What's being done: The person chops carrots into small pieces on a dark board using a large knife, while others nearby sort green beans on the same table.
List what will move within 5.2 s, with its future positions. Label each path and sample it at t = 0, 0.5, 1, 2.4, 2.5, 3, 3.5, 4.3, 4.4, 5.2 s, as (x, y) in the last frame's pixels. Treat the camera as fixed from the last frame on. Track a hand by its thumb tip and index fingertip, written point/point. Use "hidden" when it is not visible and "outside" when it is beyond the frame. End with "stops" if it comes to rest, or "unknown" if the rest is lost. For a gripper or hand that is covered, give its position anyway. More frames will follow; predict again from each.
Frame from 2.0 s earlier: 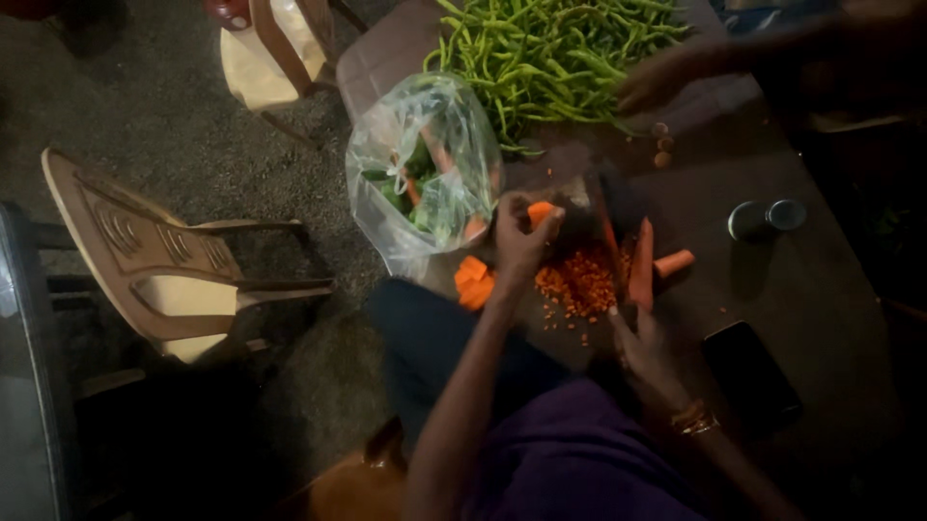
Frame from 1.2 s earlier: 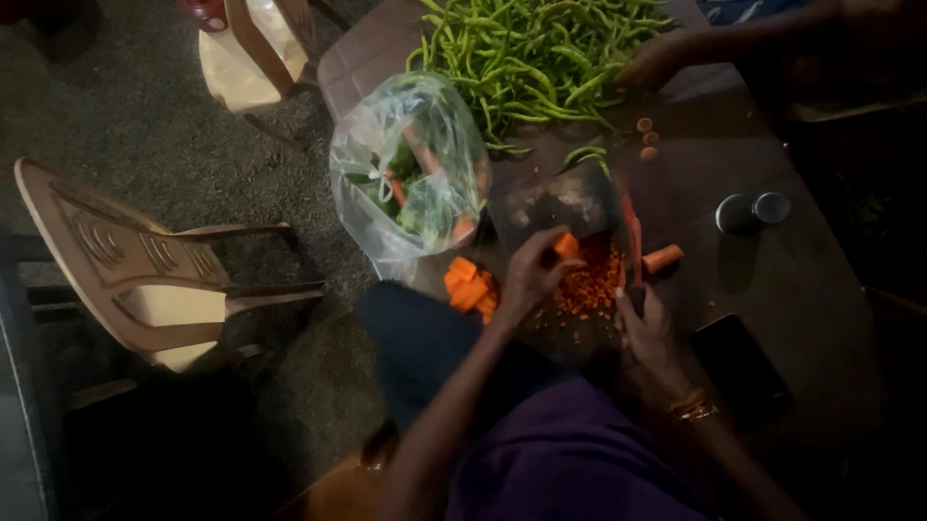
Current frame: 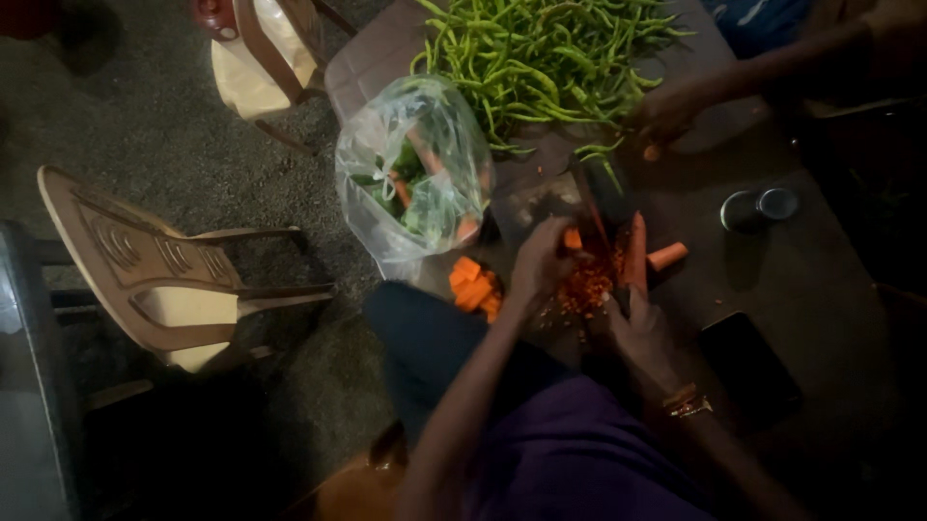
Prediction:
large knife: (600, 232) (589, 233) (575, 213) (573, 229) (572, 230) (561, 229) stops
carrot chunk: (572, 239) (555, 218) (563, 217) (561, 214) (562, 215) stops
left hand: (586, 253)/(571, 219) (574, 233)/(551, 199) (552, 239)/(563, 223) (550, 236)/(561, 229) stops
right hand: (606, 297)/(618, 298) (599, 301)/(615, 295) (596, 278)/(619, 232) (575, 264)/(588, 234) (574, 261)/(587, 243) (573, 260)/(588, 233) (580, 263)/(595, 230) (576, 265)/(596, 228) (571, 259)/(589, 232) (576, 263)/(591, 224)

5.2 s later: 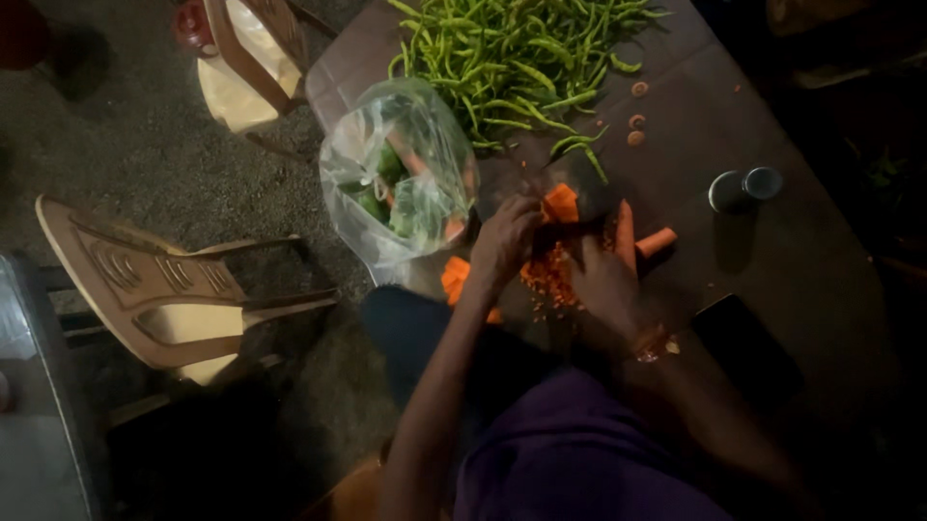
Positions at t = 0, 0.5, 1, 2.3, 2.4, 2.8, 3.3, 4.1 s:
large knife: (547, 220) (550, 223) (544, 220) (585, 161) (585, 159) (531, 149) (464, 193) (578, 215)
carrot chunk: (552, 207) (551, 206) (549, 207) (530, 218) (518, 220) (453, 233) (390, 256) (545, 210)
left hand: (534, 225)/(539, 216) (527, 230)/(536, 217) (530, 228)/(538, 220) (527, 236)/(518, 212) (516, 235)/(503, 215) (460, 249)/(445, 231) (403, 267)/(383, 251) (549, 218)/(539, 191)
right hand: (563, 253)/(575, 213) (573, 275)/(589, 272) (557, 258)/(572, 248) (553, 216)/(580, 193) (551, 215)/(580, 184) (519, 236)/(548, 193) (476, 267)/(485, 247) (587, 268)/(602, 224)

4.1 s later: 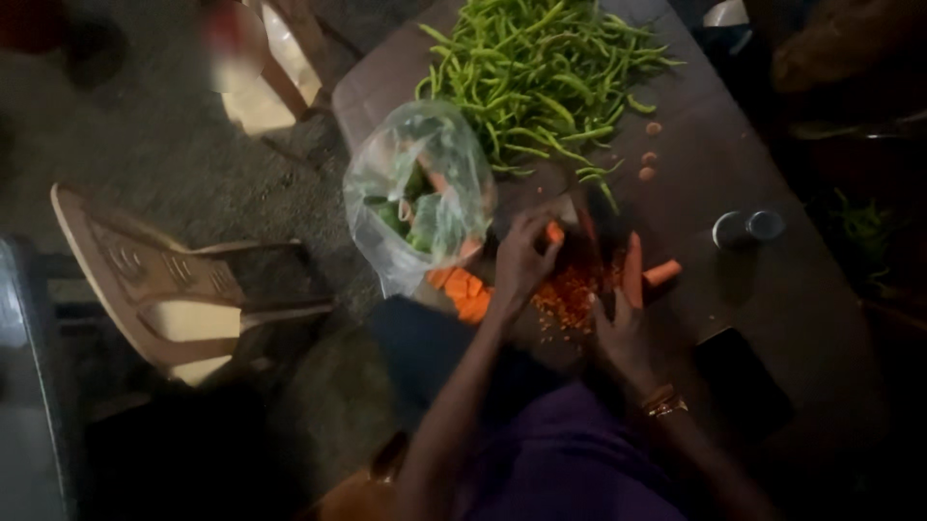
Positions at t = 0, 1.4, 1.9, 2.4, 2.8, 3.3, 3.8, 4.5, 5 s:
large knife: (588, 239) (560, 239) stops
left hand: (558, 240)/(551, 214) (537, 243)/(549, 232) stops
right hand: (593, 289)/(610, 249) (573, 283)/(592, 271) (571, 280)/(578, 260) (569, 269)/(585, 260) (569, 277)/(583, 264) (576, 288)/(589, 250) (573, 289)/(590, 279) (565, 266)/(584, 263) (574, 276)/(587, 244)

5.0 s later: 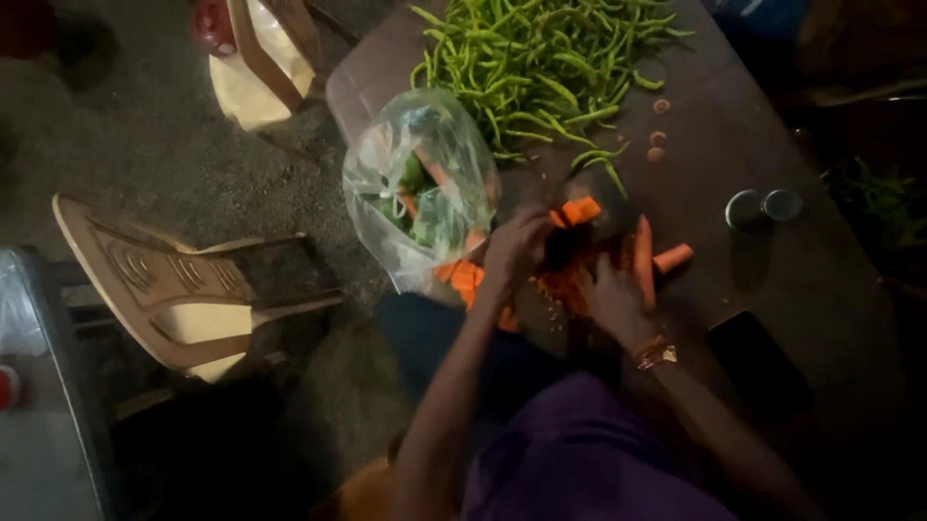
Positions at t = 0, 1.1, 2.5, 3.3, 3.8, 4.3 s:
large knife: (565, 232) (589, 172) (595, 220) (566, 239) (560, 231) (560, 226)
carrot chunk: (568, 216) (524, 243) hidden hidden hidden hidden
stack of carrot slices: hidden (457, 286) (556, 225) (558, 238) (555, 232) (562, 235)
left hand: (545, 231)/(550, 222) (529, 257)/(515, 233) (556, 222)/(552, 205) (546, 235)/(553, 228) stops
right hand: (582, 266)/(595, 233) (567, 221)/(592, 202) (591, 281)/(612, 238) (584, 279)/(600, 267) (573, 269)/(592, 236) (576, 265)/(595, 231)

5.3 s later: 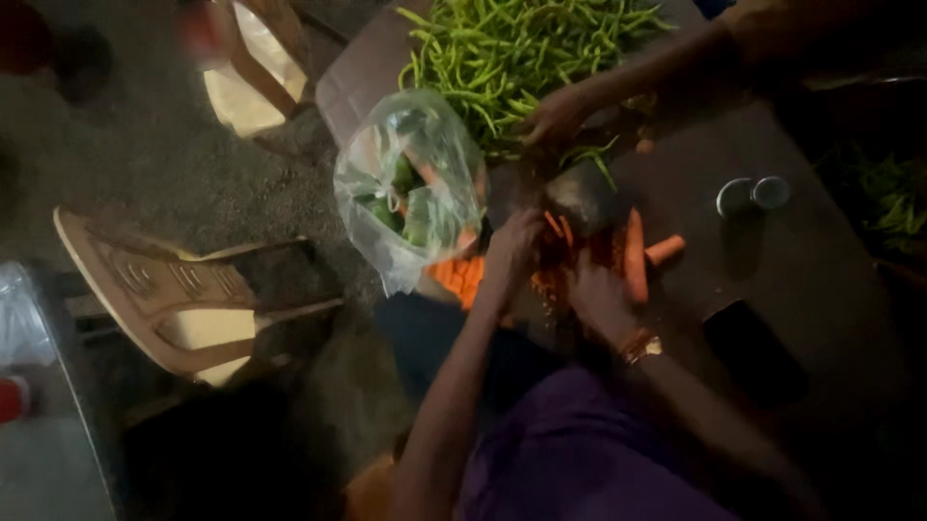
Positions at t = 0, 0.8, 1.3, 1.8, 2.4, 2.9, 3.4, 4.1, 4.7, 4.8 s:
large knife: (552, 229) (548, 231) (549, 233) (548, 231) (581, 196) (564, 216) (567, 223) (561, 220) stops
left hand: (533, 240)/(542, 225) (534, 241)/(539, 234) (535, 241)/(540, 237) (537, 240)/(540, 232) (560, 231)/(562, 207) (552, 230)/(552, 214) (546, 238)/(552, 226) stops
right hand: (564, 269)/(584, 248) (565, 277)/(581, 264) (567, 285)/(584, 268) (561, 277)/(578, 256) (594, 257)/(620, 213) (583, 275)/(602, 245) (583, 277)/(601, 246) (575, 274)/(587, 242) (569, 269)/(586, 250) (568, 267)/(586, 254)

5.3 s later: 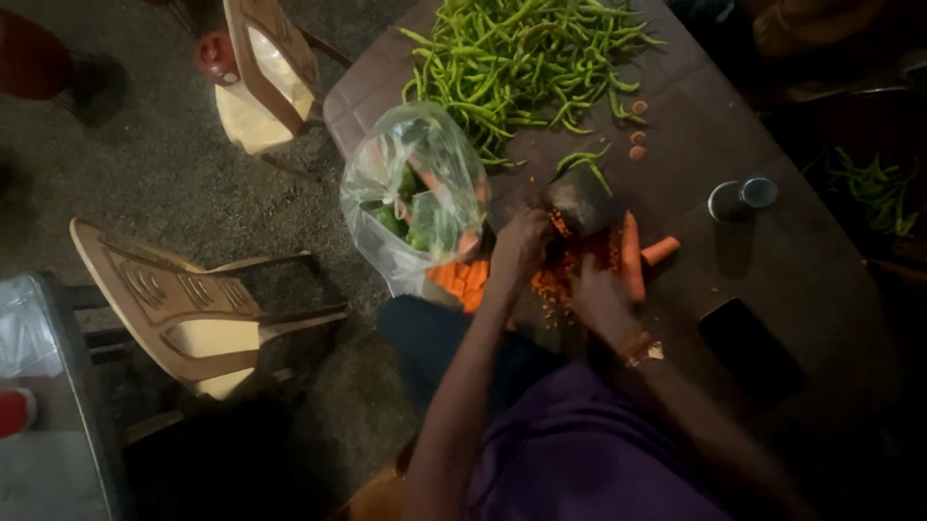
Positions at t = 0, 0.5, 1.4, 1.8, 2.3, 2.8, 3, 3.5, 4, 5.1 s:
large knife: (558, 224) (557, 221) (555, 224) (554, 223) (552, 228) (551, 232) (551, 237) (570, 222) (585, 202) (677, 183)
left hand: (547, 234)/(549, 233) (545, 239)/(553, 234) (543, 240)/(549, 234) (538, 240)/(545, 232) (538, 240)/(546, 235) (534, 241)/(540, 234) (533, 241)/(541, 234) (541, 235)/(549, 205) (568, 300)/(587, 249) (538, 289)/(547, 267)
right hand: (573, 276)/(590, 266) (572, 286)/(586, 264) (576, 276)/(591, 261) (567, 274)/(585, 262) (567, 275)/(582, 261) (566, 278)/(584, 266) (561, 286)/(579, 266) (584, 272)/(627, 219) (598, 274)/(635, 214) (654, 240)/(672, 243)

